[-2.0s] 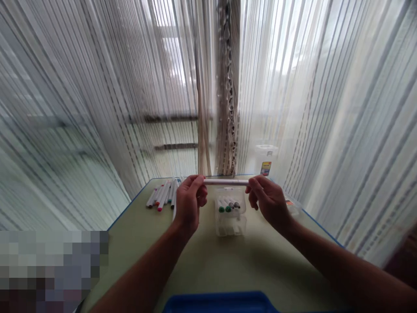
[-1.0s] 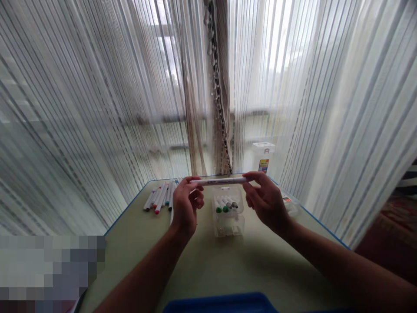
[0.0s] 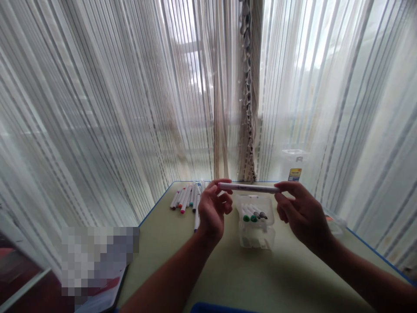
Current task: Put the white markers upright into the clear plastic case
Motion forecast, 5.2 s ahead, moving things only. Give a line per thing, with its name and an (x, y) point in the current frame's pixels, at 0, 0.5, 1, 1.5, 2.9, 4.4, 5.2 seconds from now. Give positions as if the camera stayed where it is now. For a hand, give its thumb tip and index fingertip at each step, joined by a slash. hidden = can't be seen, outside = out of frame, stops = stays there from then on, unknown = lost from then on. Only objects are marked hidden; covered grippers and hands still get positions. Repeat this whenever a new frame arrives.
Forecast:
left hand: (219, 187)/(229, 183) (220, 183)/(232, 182) (229, 182)/(240, 179) (227, 186)/(243, 181) (224, 181)/(241, 183) (227, 184)/(242, 181) (227, 184)/(242, 182)

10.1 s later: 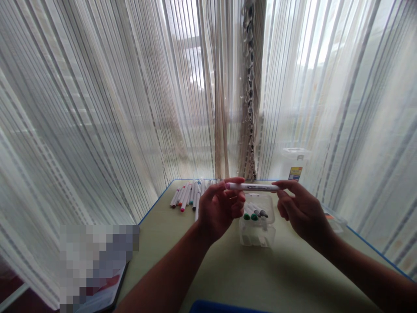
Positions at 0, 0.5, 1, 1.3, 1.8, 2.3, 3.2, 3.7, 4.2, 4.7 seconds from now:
left hand: (225, 182)/(243, 182) (225, 183)/(243, 182) (226, 183)/(243, 183) (225, 183)/(243, 183) (229, 189)/(242, 183) (228, 192)/(242, 183) (228, 191)/(240, 183) stops

